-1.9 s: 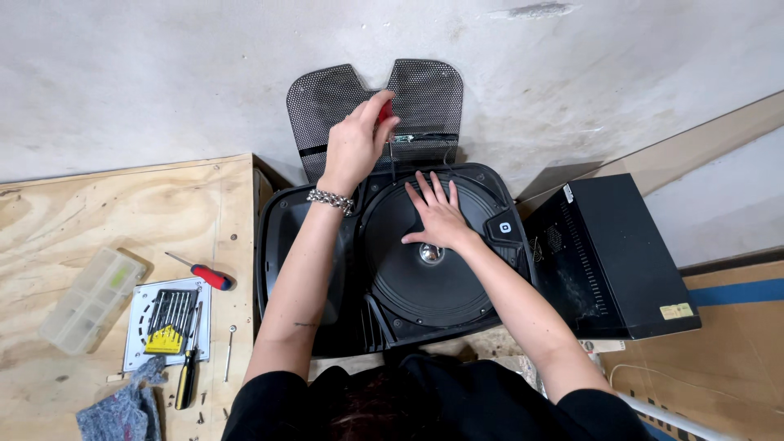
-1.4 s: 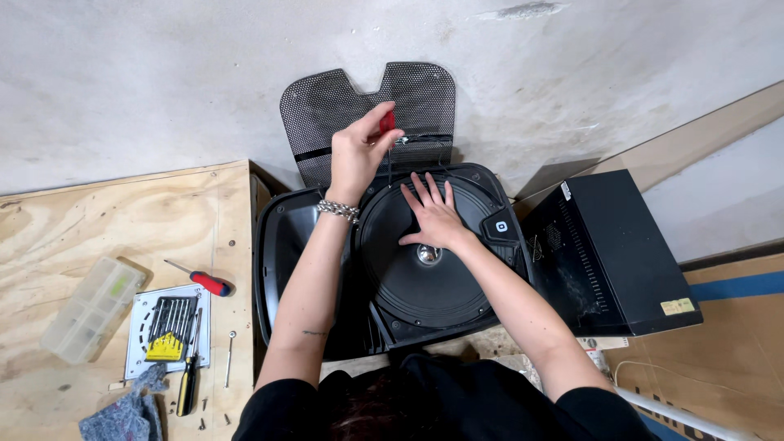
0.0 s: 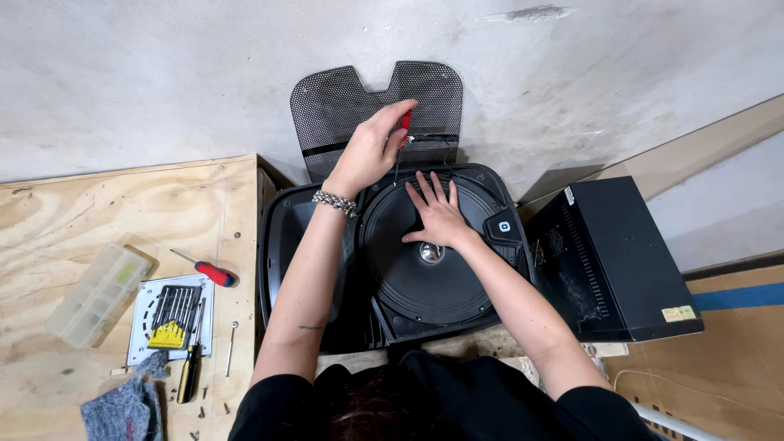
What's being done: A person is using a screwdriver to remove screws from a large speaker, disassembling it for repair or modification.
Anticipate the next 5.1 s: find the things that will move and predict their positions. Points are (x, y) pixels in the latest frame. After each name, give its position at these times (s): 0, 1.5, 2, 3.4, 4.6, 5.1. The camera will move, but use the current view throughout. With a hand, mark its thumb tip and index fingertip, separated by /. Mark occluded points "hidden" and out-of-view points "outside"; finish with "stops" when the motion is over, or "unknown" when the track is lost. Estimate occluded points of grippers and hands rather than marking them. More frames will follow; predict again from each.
long screwdriver with translucent red handle: (403, 134) (395, 133) (398, 133) (396, 138) (384, 141) (381, 141)
left hand: (404, 127)/(420, 99) (395, 128)/(412, 97) (399, 126)/(414, 103) (397, 132)/(414, 112) (388, 135)/(394, 109) (386, 133)/(387, 106)

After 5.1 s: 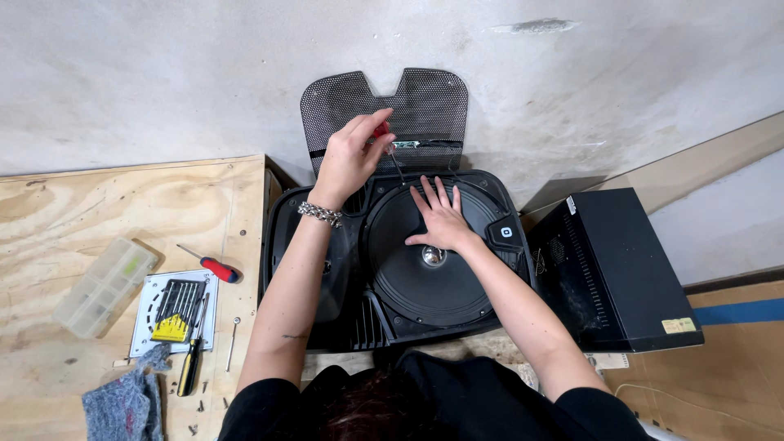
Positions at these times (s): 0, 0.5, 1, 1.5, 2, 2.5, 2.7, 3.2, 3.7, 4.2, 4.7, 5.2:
long screwdriver with translucent red handle: (387, 143) (340, 153) (222, 220) (95, 388) outside outside outside outside outside (207, 325) (363, 207) (399, 161)
small dark screw: (403, 185) (399, 170) (332, 184) (207, 295) (202, 393) (204, 377) (207, 378) (214, 382) (222, 385) stops
left hand: (392, 135)/(393, 110) (322, 146)/(309, 121) (179, 232)/(148, 219) (50, 423)/(14, 427) outside outside outside outside outside (164, 345)/(142, 339) (341, 208)/(325, 192) (386, 160)/(373, 137)
right hand: (405, 245)/(411, 188) (404, 246)/(410, 189) (407, 246)/(412, 191) (341, 285)/(331, 263) (220, 388)/(196, 374) (197, 385)/(190, 380) (211, 377)/(203, 371) (232, 374)/(227, 368) (248, 348)/(240, 345) (335, 288)/(328, 289) (443, 252)/(438, 237) (457, 240)/(460, 212)

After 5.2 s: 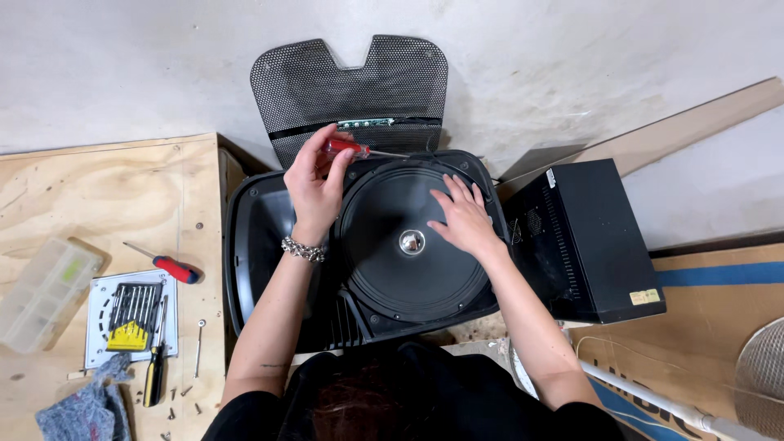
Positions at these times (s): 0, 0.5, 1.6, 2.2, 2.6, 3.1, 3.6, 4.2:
long screwdriver with translucent red handle: (363, 151) (337, 149) (417, 125) (449, 110) (450, 102) stops
left hand: (348, 150)/(332, 123) (330, 147)/(312, 118) (420, 122)/(416, 86) (451, 103)/(474, 71) (453, 102)/(468, 77) (464, 104)/(469, 79) (457, 105)/(467, 76) (468, 100)/(470, 72)

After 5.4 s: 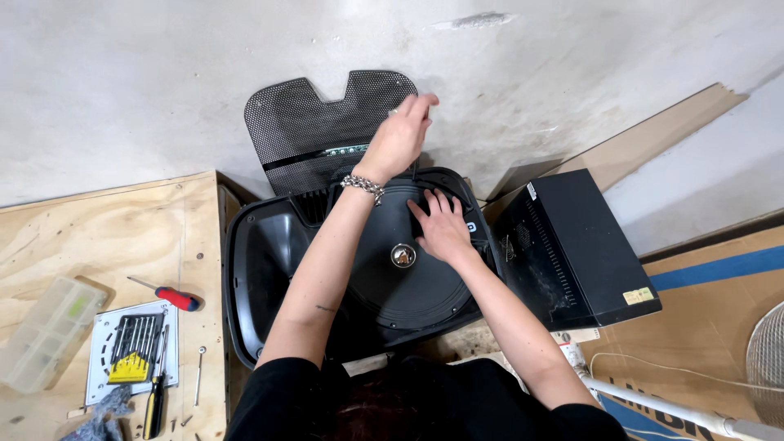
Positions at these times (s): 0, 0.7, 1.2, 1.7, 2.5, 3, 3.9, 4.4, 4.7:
long screwdriver with translucent red handle: (424, 127) hidden hidden (431, 119) (423, 144) (427, 139) (433, 132) (424, 135) (413, 124)
left hand: (429, 120)/(440, 99) (443, 133)/(462, 113) (441, 128)/(450, 109) (443, 124)/(446, 102) (435, 131)/(453, 116) (428, 125)/(438, 114) (440, 131)/(454, 109) (424, 135)/(442, 114) (426, 129)/(428, 102)

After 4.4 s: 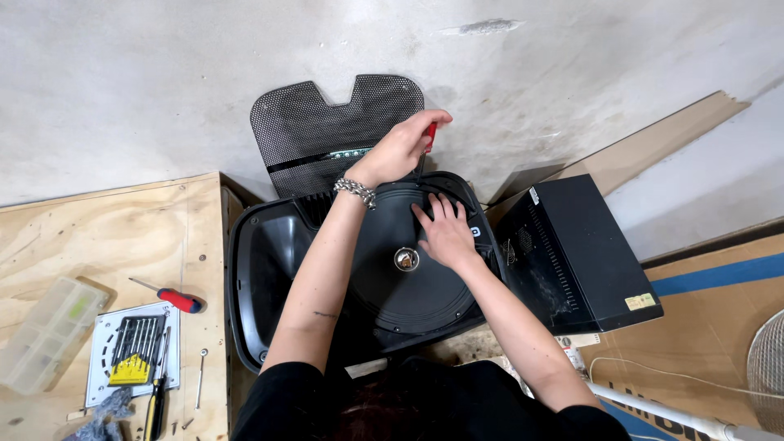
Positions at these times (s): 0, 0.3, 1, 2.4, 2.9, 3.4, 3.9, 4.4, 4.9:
long screwdriver with translucent red handle: (430, 140) (419, 128) (432, 125) (422, 151) (416, 127) (424, 140) (428, 144) (435, 146) (431, 138)
left hand: (430, 139)/(449, 119) (432, 133)/(434, 107) (442, 129)/(440, 104) (439, 126)/(442, 104) (419, 118)/(417, 95) (435, 129)/(445, 110) (439, 141)/(453, 131) (441, 145)/(464, 125) (435, 130)/(449, 109)

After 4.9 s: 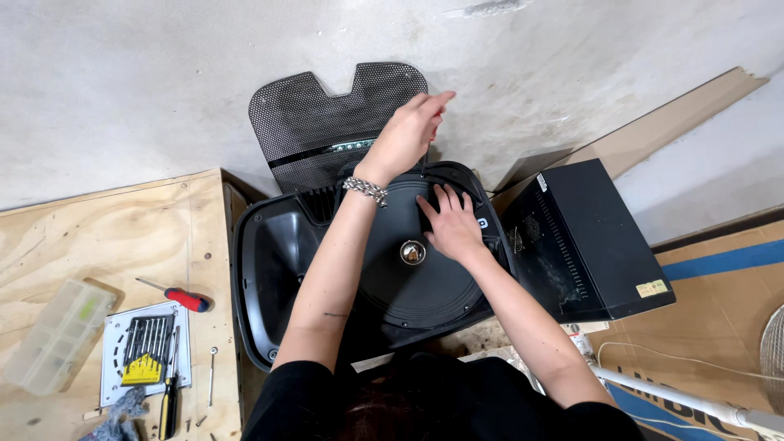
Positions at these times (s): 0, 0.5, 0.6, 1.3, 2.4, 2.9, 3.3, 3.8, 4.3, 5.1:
left hand: (439, 119)/(453, 96) (444, 111)/(441, 88) (443, 115)/(457, 96) (433, 114)/(445, 91) (447, 117)/(457, 97) (433, 110)/(434, 84) (441, 125)/(448, 98) (432, 118)/(444, 91) (439, 107)/(446, 90) (452, 118)/(452, 97)

